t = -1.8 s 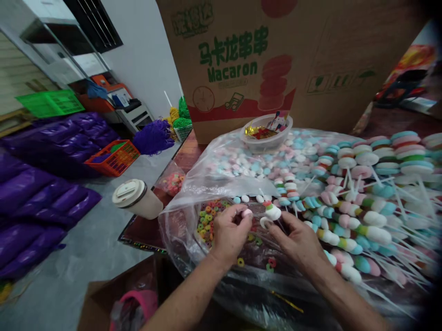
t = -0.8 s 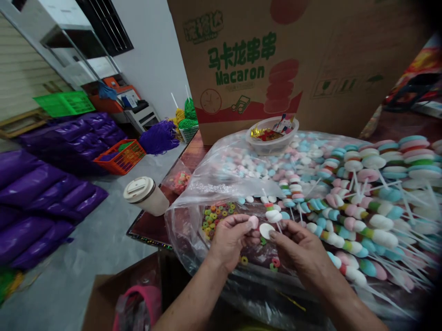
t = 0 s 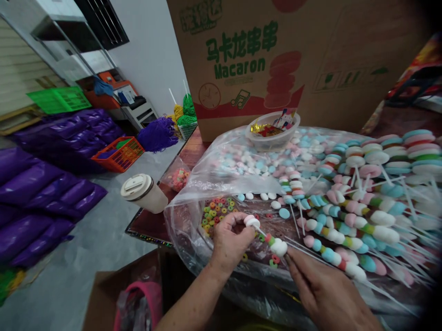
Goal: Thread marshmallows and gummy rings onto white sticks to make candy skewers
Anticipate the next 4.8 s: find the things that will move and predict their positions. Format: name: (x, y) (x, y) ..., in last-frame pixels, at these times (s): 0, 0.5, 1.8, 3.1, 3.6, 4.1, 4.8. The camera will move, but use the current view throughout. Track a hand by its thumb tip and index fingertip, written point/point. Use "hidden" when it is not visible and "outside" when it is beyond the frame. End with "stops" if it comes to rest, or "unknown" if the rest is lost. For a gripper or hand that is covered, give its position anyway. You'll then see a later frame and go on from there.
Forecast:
white stick skewer with white and pink candies: (276, 246) (275, 246) (262, 245) (264, 255) (265, 251) (259, 242) (259, 194)
small pink marshmallow: (249, 221) (254, 226) (251, 235) (251, 244) (253, 240) (248, 231) (249, 213)
flat white marshmallow: (254, 225) (258, 230) (255, 238) (255, 247) (257, 243) (251, 235) (252, 217)
yellow gummy ring: hidden hidden hidden (244, 239) (246, 236) (243, 227) (246, 207)
left hand: (256, 225)/(252, 218) (253, 235)/(256, 224) (231, 232)/(236, 235) (238, 237)/(240, 239) (244, 232)/(241, 230) (245, 218)/(244, 217) (253, 201)/(256, 199)
right hand: (291, 268)/(278, 258) (291, 270)/(284, 272) (275, 260)/(267, 257) (278, 268)/(270, 267) (282, 268)/(273, 267) (272, 259)/(265, 263) (269, 199)/(262, 198)

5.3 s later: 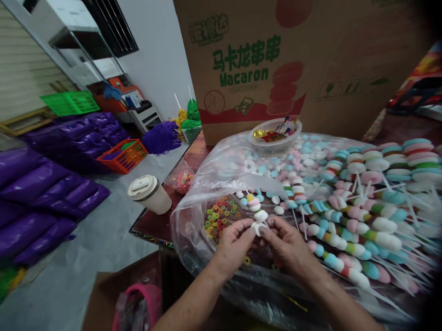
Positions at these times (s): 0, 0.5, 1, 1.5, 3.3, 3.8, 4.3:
white stick skewer with white and pink candies: (260, 214) (274, 245) (271, 247) (261, 246) hidden hidden hidden
white stick skewer with blue candies: hidden hidden hidden hidden hidden (276, 228) (251, 216)
small pink marshmallow: (253, 202) (261, 235) (259, 238) hidden hidden hidden hidden
flat white marshmallow: (255, 207) (266, 238) (264, 241) hidden hidden hidden hidden
yellow gummy ring: (251, 197) (254, 231) (253, 233) hidden hidden hidden hidden
small white marshmallow pair: (258, 228) (241, 222) (246, 228) (246, 231) hidden hidden hidden
blue marshmallow: hidden hidden hidden hidden hidden (236, 218) (228, 224)
blue marshmallow: hidden hidden hidden hidden hidden (242, 212) (248, 224)
left hand: (262, 229)/(265, 223) (247, 225)/(245, 218) (244, 235)/(247, 223) (245, 238)/(249, 228) (256, 210)/(259, 208) (241, 219)/(237, 212) (233, 227)/(230, 215)
right hand: (260, 228)/(261, 232) (286, 260)/(275, 250) (302, 275)/(280, 261) (281, 268)/(268, 265) (323, 268)/(304, 258) (289, 235)/(285, 241) (246, 225)/(245, 230)

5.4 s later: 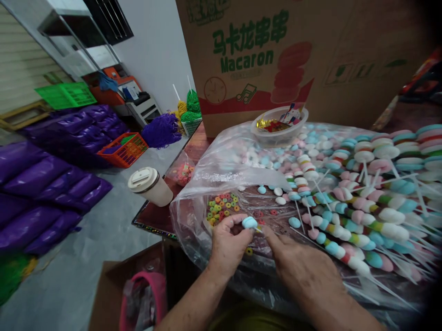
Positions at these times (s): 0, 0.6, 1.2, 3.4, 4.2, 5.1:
white stick skewer with blue candies: (261, 231) (261, 235) (259, 232) (275, 192) (295, 204) (279, 232)
blue marshmallow: (248, 222) (250, 223) (260, 233) (275, 192) (294, 202) (279, 232)
blue marshmallow: (252, 223) (253, 225) (263, 235) (278, 194) (297, 207) (284, 235)
orange gummy ring: hidden hidden hidden (269, 188) (292, 194) (271, 227)
small blue marshmallow: hidden hidden hidden hidden (263, 203) (251, 208)
flat white marshmallow: hidden hidden hidden hidden (290, 216) (257, 212)
left hand: (255, 228)/(250, 218) (248, 231)/(250, 219) (225, 212)/(228, 214) (264, 190)/(267, 187) (265, 202)/(262, 198) (256, 216)/(256, 204)
right hand: (285, 251)/(261, 226) (286, 257)/(271, 248) (273, 244)/(269, 251) (284, 201)/(280, 202) (289, 217)/(282, 215) (297, 252)/(280, 237)

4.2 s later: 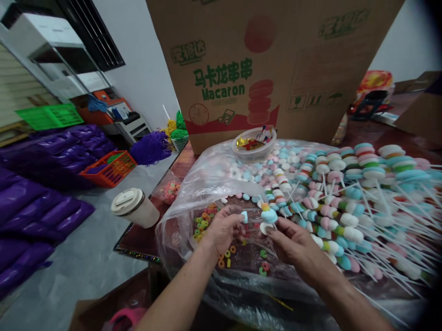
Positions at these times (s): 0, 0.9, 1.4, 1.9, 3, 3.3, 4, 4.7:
white stick skewer with blue candies: (269, 216) (259, 245) (258, 243) (259, 242) (260, 256) (252, 253) (254, 247) (248, 243)
blue marshmallow: (268, 214) (259, 245) (257, 242) (258, 241) (260, 256) (253, 254) (257, 251) (251, 246)
blue marshmallow: (270, 219) (263, 247) (262, 245) (262, 244) (264, 258) (256, 256) (261, 253) (255, 249)
orange gummy ring: (265, 207) (252, 239) (251, 238) (252, 238) (250, 246) (249, 249) (253, 247) (248, 242)
small blue marshmallow: (244, 217) (234, 222) (238, 224) (236, 226) (251, 251) (249, 246) (246, 240) (239, 235)
flat white marshmallow: (265, 228) (239, 227) (242, 228) (241, 229) (253, 251) (247, 244) (249, 244) (243, 239)
left hand: (245, 216)/(244, 212) (239, 230)/(238, 218) (243, 232)/(241, 217) (240, 231)/(242, 223) (253, 257)/(262, 253) (241, 230)/(251, 233) unknown
right hand: (264, 228)/(260, 228) (274, 263)/(261, 249) (276, 262)/(260, 248) (278, 262)/(264, 251) (277, 272)/(266, 273) (263, 267)/(257, 274) (266, 264)/(259, 265) (263, 261)/(258, 267)

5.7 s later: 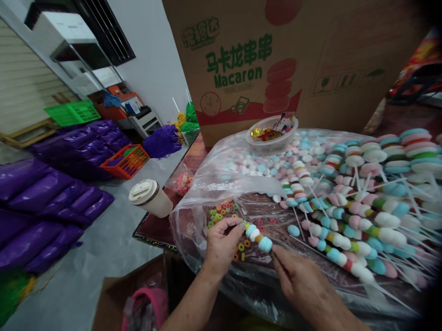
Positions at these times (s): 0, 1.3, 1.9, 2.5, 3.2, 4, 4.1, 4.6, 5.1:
white stick skewer with blue candies: (260, 239) (268, 230) (276, 205) (273, 211) (273, 211) (285, 244) (305, 234) (301, 219) (296, 218)
blue marshmallow: (263, 243) (269, 234) (279, 208) (278, 212) (276, 217) (290, 249) (310, 239) (305, 221) (306, 223)
blue marshmallow: (267, 246) (270, 237) (283, 210) (281, 213) (278, 221) (295, 253) (315, 242) hidden hidden
orange gummy ring: (259, 238) hidden hidden hidden (272, 212) (285, 244) (305, 233) hidden hidden
small blue marshmallow: (251, 231) hidden (268, 201) (268, 201) (268, 203) (276, 235) (296, 226) hidden hidden
flat white marshmallow: (255, 235) hidden (272, 203) (272, 205) (271, 208) (281, 239) (301, 230) hidden hidden
yellow-green gummy ring: (247, 226) hidden (264, 198) (260, 208) (266, 198) (271, 231) (291, 221) hidden hidden
pale pink marshmallow: hidden hidden hidden (250, 221) (265, 223) (256, 220) (257, 218) hidden hidden
left hand: (243, 226)/(241, 222) (260, 207)/(265, 212) unknown
right hand: (274, 258)/(270, 267) (275, 243)/(269, 252) (293, 218)/(288, 221) (294, 215)/(287, 214) (271, 224)/(265, 217) (305, 260)/(293, 259) (319, 254)/(312, 257) (321, 233)/(316, 239) (313, 226)/(305, 231)

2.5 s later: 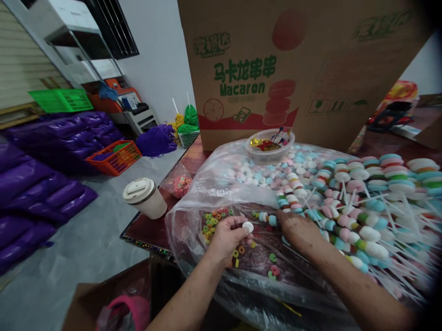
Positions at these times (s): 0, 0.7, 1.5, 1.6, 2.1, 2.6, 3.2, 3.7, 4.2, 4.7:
white stick skewer with blue candies: (268, 219) (270, 219) (279, 251) (298, 242) (294, 227) (290, 226) (297, 230) (294, 252) (293, 252) (288, 251)
blue marshmallow: (272, 220) (272, 224) (284, 256) (302, 247) (298, 230) (299, 231) (300, 234) (300, 259) (298, 258) (289, 259)
blue marshmallow: (275, 221) (274, 228) (288, 260) (307, 250) hidden hidden (304, 237) (306, 263) (302, 263) (293, 263)
orange gummy ring: hidden (269, 219) (279, 251) (297, 241) hidden hidden hidden (295, 253) (293, 253) (285, 253)
small blue marshmallow: (265, 209) (266, 210) (271, 242) (289, 234) hidden hidden hidden (285, 243) (282, 242) (277, 243)
flat white marshmallow: (268, 212) (269, 215) (276, 246) (294, 238) hidden hidden hidden (290, 247) (287, 246) (282, 247)
yellow-green gummy ring: (256, 215) (264, 205) (266, 238) (285, 229) hidden hidden hidden (278, 235) (277, 235) (274, 237)
pale pink marshmallow: (247, 227) (262, 229) (253, 226) (253, 224) hidden hidden (279, 223) (269, 220) (269, 223) (276, 230)
left hand: (252, 229)/(247, 222) (271, 234)/(267, 225) (257, 227)/(251, 220) (259, 225)/(255, 220) (282, 231)/(281, 233) (277, 230)/(283, 228) (284, 232)/(286, 223) (278, 224)/(270, 215) (271, 227)/(270, 219) (272, 238)/(281, 227)
right hand: (287, 223)/(280, 222) (268, 231)/(262, 224) (298, 267)/(286, 267) (310, 262)/(303, 265) (312, 241)/(308, 247) (306, 235)/(297, 240) (317, 250)/(306, 247) (313, 278)/(297, 262) (313, 280)/(302, 279) (306, 279)/(291, 275)

